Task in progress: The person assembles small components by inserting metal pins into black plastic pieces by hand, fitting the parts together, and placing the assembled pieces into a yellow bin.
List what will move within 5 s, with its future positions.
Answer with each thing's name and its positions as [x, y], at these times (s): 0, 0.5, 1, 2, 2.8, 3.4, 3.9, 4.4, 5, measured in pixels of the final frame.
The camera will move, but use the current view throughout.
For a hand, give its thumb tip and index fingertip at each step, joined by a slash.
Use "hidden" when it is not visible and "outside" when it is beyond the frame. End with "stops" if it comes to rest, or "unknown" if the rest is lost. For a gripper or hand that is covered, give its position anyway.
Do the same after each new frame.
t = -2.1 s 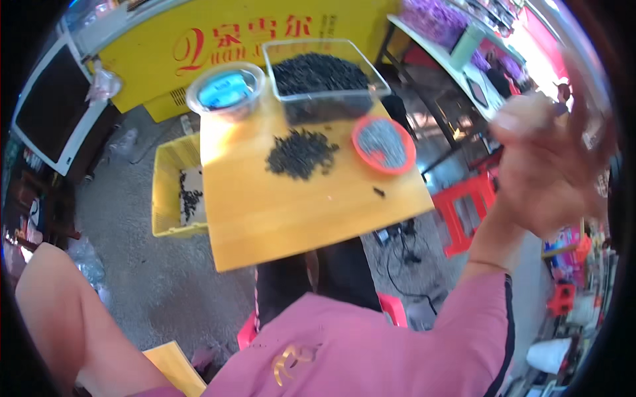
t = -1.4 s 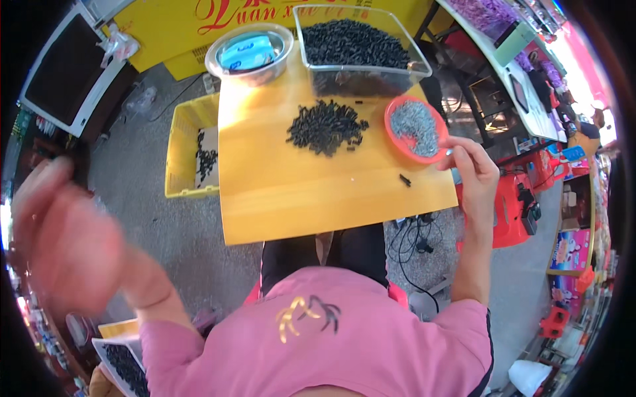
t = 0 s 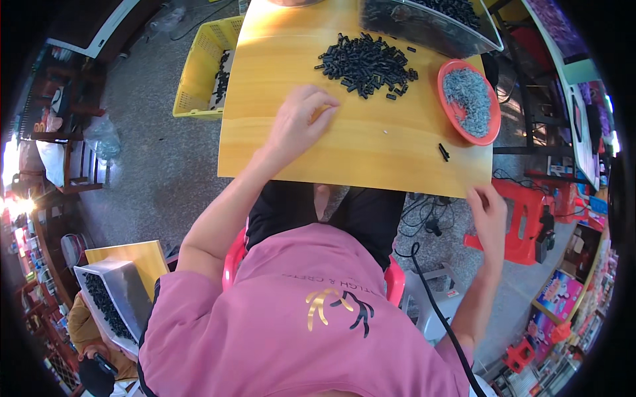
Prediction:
small black plastic sleeve: [391, 96] [390, 95] [388, 96] [378, 111] [393, 141] [390, 133] [392, 133] [389, 130] [388, 128]
left hand: [332, 111]/[332, 105] [337, 116]/[339, 111] [365, 118]/[369, 109] [370, 106]/[380, 113] [379, 141]/[385, 144] [378, 138]/[380, 135] stops
right hand: [471, 191]/[471, 190] [402, 98]/[403, 93] [395, 107]/[395, 101] [406, 119]/[402, 104] [395, 150]/[391, 138] [466, 115]/[466, 113] stops

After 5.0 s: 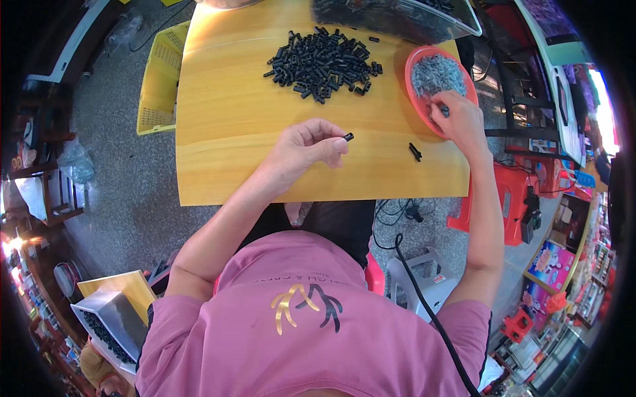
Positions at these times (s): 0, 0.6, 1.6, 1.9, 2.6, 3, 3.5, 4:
small black plastic sleeve: [347, 139] [346, 136] [352, 139] [351, 138] [357, 136] [362, 145] [362, 156] [347, 156]
small metal pin: hidden hidden hidden hidden hidden [366, 143] [366, 157] [351, 156]
right hand: [435, 108]/[436, 102] [444, 106]/[442, 98] [432, 107]/[435, 104] [435, 109]/[436, 105] [432, 107]/[431, 101] [378, 146]/[372, 140] [377, 160]/[375, 152] [442, 144]/[441, 136]

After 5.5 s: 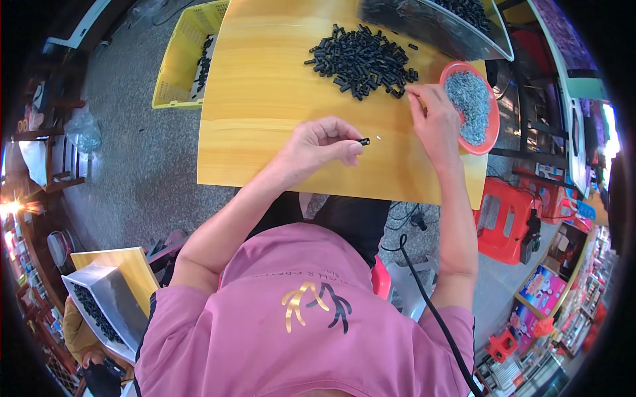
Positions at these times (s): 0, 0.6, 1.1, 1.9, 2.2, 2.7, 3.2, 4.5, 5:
small black plastic sleeve: [364, 142] [363, 145] [344, 144] [342, 141] [277, 91] [275, 79] [283, 54] [293, 97] [304, 106]
small black plastic connector: hidden hidden hidden [369, 111] [369, 111] [369, 111] [366, 113] [347, 100] [331, 100]
thin black plastic stem: hidden hidden [355, 100] [350, 96] [350, 98] [380, 151] hidden hidden hidden
small metal pin: [367, 142] [366, 144] [347, 143] [345, 140] hidden hidden hidden hidden hidden
left hand: [356, 146]/[358, 140] [356, 149]/[357, 144] [337, 147]/[339, 142] [335, 146]/[337, 141] [269, 101]/[273, 92] [272, 90]/[274, 83] [273, 64]/[283, 60] [287, 106]/[288, 97] [298, 113]/[299, 104]
right hand: [412, 96]/[413, 91] [379, 98]/[380, 90] [372, 111]/[372, 104] [358, 104]/[367, 105] [359, 107]/[367, 108] [392, 157]/[398, 154] [376, 121]/[375, 115] [355, 104]/[348, 94] [340, 104]/[332, 92]

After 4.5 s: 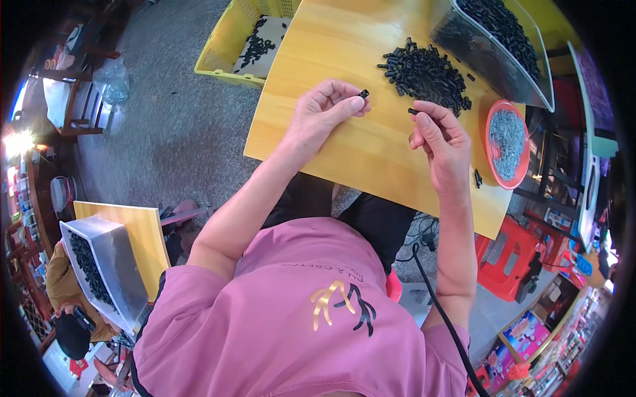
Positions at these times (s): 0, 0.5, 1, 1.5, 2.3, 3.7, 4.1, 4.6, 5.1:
small black plastic sleeve: [364, 94] [373, 106] [377, 112] [380, 119] [391, 119] [429, 187] hidden hidden hidden
small black plastic connector: [413, 111] [401, 108] [387, 110] [387, 119] [401, 120] [432, 188] hidden hidden hidden
left hand: [357, 101]/[358, 94] [366, 111]/[367, 102] [373, 118]/[371, 111] [374, 125]/[375, 117] [379, 122]/[385, 115] [417, 189]/[428, 177] [418, 190]/[428, 182] [393, 144]/[404, 129] [233, 31]/[229, 28]
right hand: [421, 117]/[415, 106] [410, 114]/[403, 100] [394, 113]/[388, 105] [394, 120]/[389, 113] [411, 121]/[403, 104] [446, 186]/[418, 179] [448, 182]/[418, 175] [435, 156]/[401, 145] [429, 153]/[416, 145]

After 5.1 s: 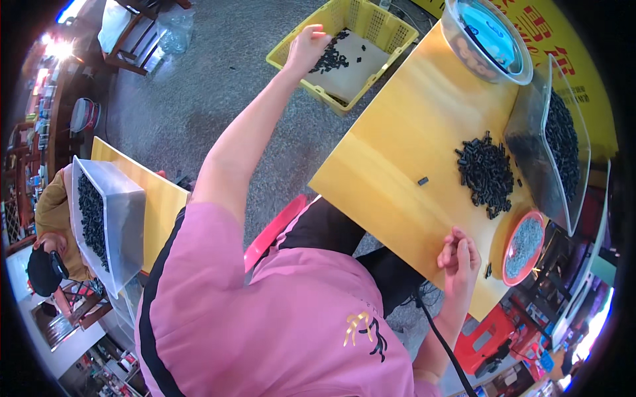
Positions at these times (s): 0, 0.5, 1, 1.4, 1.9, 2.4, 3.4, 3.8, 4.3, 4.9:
small black plastic sleeve: [422, 181] [422, 181] [422, 181] [422, 181] [426, 186] [466, 238] [466, 263] [462, 253] [462, 250] [479, 266]
yellow plastic bin: [343, 52] [339, 61] [313, 83] [306, 92] [315, 96] stops
left hand: [326, 41]/[323, 35] [313, 110]/[312, 94] [290, 148]/[287, 133] [271, 116]/[263, 112] [387, 170]/[396, 160] [455, 234]/[461, 226] [458, 259]/[459, 256] [454, 252]/[456, 246] [455, 249]/[456, 243] [472, 264]/[474, 256]
right hand: [463, 241]/[455, 229] [459, 245]/[450, 235] [454, 239]/[447, 229] [456, 210]/[458, 200] [427, 194]/[428, 182] [461, 243]/[467, 232] [465, 269]/[469, 261] [514, 255]/[515, 253] [510, 242]/[512, 242] [497, 271]/[501, 259]

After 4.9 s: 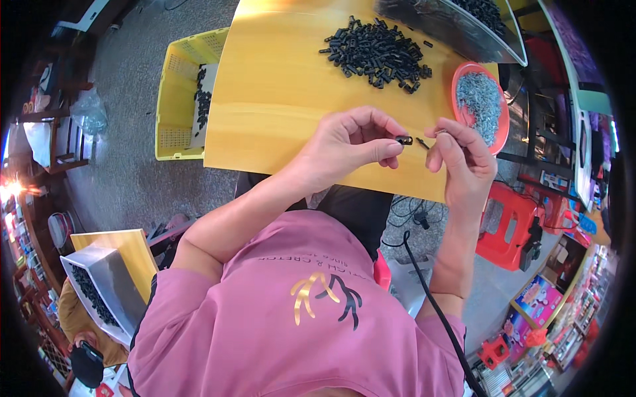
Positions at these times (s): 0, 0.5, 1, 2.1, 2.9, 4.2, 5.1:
small black plastic sleeve: [404, 141] [399, 142] [393, 143] [335, 110] [330, 108] hidden [342, 108]
small metal pin: [435, 133] [407, 141] [398, 144] [339, 110] [334, 107] hidden [346, 108]
small black plastic connector: hidden hidden hidden hidden hidden [363, 89] [364, 107]
left hand: [396, 144]/[399, 136] [390, 144]/[395, 137] [385, 145]/[391, 138] [327, 115]/[333, 108] [323, 115]/[330, 107] unknown
right hand: [443, 138]/[440, 122] [414, 150]/[414, 136] [402, 152]/[403, 135] [362, 83]/[358, 76] [372, 82]/[369, 75] [369, 96]/[371, 91] [372, 114]/[369, 105]

